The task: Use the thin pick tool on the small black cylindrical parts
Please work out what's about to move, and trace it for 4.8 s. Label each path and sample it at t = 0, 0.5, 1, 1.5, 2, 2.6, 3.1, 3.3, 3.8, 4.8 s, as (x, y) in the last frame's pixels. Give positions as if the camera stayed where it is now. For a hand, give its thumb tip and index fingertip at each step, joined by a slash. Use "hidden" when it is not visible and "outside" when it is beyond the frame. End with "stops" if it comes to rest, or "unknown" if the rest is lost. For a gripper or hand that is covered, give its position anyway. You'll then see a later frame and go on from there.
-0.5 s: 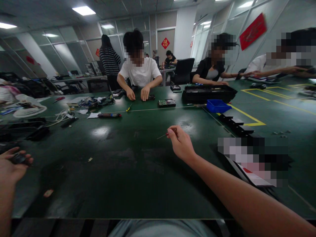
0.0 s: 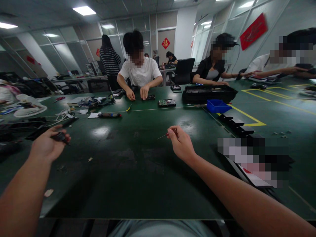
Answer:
small black cylindrical part: (60, 137) (121, 127) (151, 139) stops
left hand: (63, 136)/(61, 128) (122, 126)/(125, 117) (153, 143)/(155, 135) stops
right hand: (169, 130)/(168, 133) (170, 130)/(168, 133) (167, 131)/(167, 136) (169, 131)/(166, 131) (166, 130)/(172, 143) (164, 137)/(163, 133) (168, 133)/(164, 131) (167, 134)/(163, 134) (167, 132)/(165, 132) (173, 126)/(170, 131)

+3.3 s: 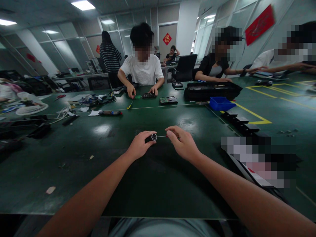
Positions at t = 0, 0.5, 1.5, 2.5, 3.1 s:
small black cylindrical part: (152, 138) (152, 138) (153, 137) (154, 139) (145, 134)
left hand: (155, 141)/(157, 133) (155, 141)/(157, 133) (155, 140)/(158, 132) (156, 143)/(158, 136) (152, 134)/(150, 133)
right hand: (169, 132)/(165, 132) (169, 130)/(166, 129) (175, 123)/(172, 129) (171, 129)/(170, 132) (172, 128)/(170, 131)

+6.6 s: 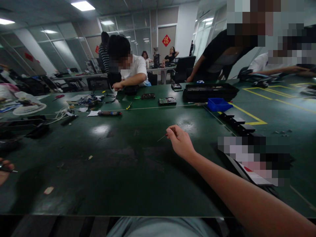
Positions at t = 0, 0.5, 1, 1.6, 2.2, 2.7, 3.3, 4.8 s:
small black cylindrical part: hidden hidden (28, 147) (104, 125) (159, 144) (150, 137) stops
right hand: (168, 129)/(166, 133) (168, 130)/(166, 133) (168, 129)/(166, 133) (169, 129)/(167, 132) (170, 129)/(168, 129) (171, 128)/(169, 128) (167, 128)/(175, 139) (170, 128)/(169, 128)

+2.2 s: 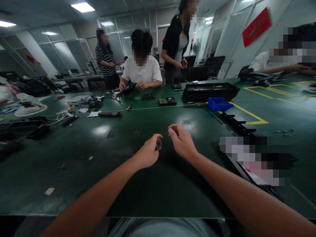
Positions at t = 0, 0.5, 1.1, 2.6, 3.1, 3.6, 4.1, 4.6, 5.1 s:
small black cylindrical part: (159, 144) (150, 137) stops
left hand: (157, 150)/(163, 139) (152, 140)/(154, 133) stops
right hand: (170, 129)/(168, 130) (170, 128)/(169, 128) (167, 128)/(174, 140) (169, 128)/(168, 129) (174, 124)/(172, 128) (172, 125)/(170, 128) (172, 125)/(170, 128) (168, 127)/(170, 133) (167, 131)/(165, 135)

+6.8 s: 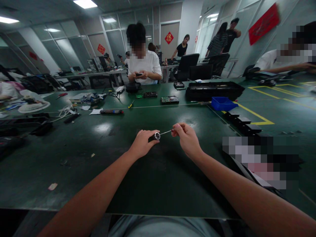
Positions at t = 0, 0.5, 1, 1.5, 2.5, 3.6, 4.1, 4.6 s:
small black cylindrical part: (155, 137) (155, 137) (154, 137) (153, 135) (155, 137) (151, 130) (154, 140) (148, 137)
left hand: (158, 141)/(160, 132) (158, 141)/(160, 132) (157, 141)/(159, 132) (157, 139)/(159, 130) (158, 141)/(161, 132) (156, 133)/(156, 125) (159, 143)/(159, 139) (154, 141)/(154, 139)

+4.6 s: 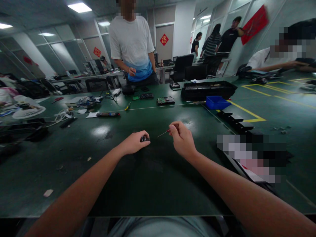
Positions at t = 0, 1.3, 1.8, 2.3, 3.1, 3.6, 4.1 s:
thin pick tool with red handle: (166, 133) (164, 134) (163, 134) (163, 134) (163, 134) (164, 134) (161, 140)
small black cylindrical part: (144, 139) hidden (17, 161) (20, 158) (101, 126) (146, 132) (152, 140)
right hand: (171, 126)/(169, 129) (169, 127)/(167, 130) (169, 127)/(167, 130) (168, 127)/(167, 130) (168, 127)/(167, 130) (169, 127)/(167, 130) (163, 131)/(165, 136)

